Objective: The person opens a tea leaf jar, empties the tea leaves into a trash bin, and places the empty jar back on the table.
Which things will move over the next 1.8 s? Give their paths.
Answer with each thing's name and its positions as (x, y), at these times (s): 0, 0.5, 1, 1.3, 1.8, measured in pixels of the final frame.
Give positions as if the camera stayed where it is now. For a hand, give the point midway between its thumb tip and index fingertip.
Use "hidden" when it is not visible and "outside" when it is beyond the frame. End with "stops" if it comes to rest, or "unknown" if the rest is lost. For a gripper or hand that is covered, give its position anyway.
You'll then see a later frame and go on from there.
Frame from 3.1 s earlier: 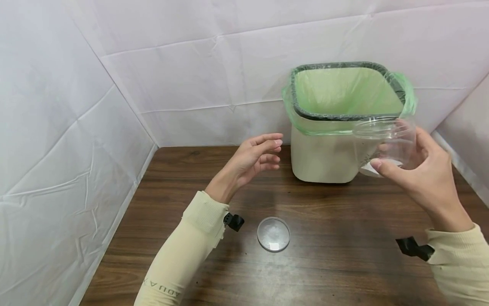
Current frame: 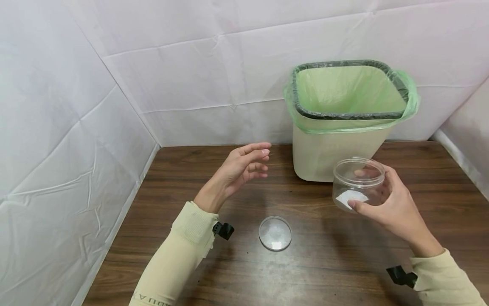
clear plastic jar: (358, 184) (356, 189) (351, 194) (348, 197) (342, 203)
right hand: (356, 182) (354, 187) (349, 192) (346, 195) (340, 201)

